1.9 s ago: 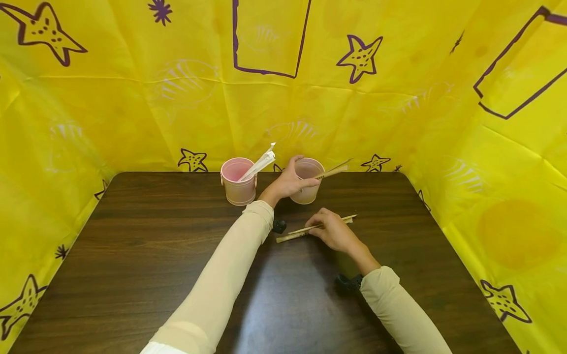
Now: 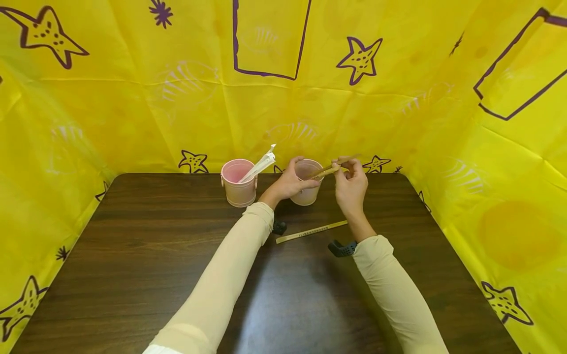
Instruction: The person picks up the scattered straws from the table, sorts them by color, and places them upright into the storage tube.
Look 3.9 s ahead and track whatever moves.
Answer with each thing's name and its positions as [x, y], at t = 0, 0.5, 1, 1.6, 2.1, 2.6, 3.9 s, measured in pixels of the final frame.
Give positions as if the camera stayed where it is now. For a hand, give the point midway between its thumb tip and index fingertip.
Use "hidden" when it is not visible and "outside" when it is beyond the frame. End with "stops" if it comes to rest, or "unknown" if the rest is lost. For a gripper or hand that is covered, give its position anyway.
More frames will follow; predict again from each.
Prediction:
brown paper-wrapped straw: [314, 231] [314, 231] [314, 231] [314, 231] [314, 234] [317, 238] [364, 175]
right hand: [334, 160] [328, 163] [335, 182] [305, 225] [297, 241] [300, 246] [371, 170]

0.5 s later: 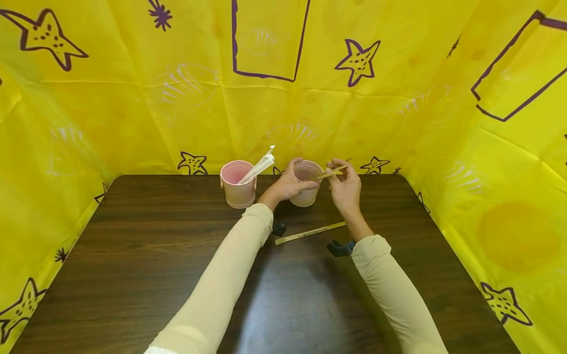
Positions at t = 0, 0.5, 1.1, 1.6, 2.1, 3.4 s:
brown paper-wrapped straw: [313, 232] [313, 232] [313, 232] [313, 235] [316, 239] [362, 176]
right hand: [327, 164] [334, 183] [304, 226] [296, 242] [299, 247] [369, 171]

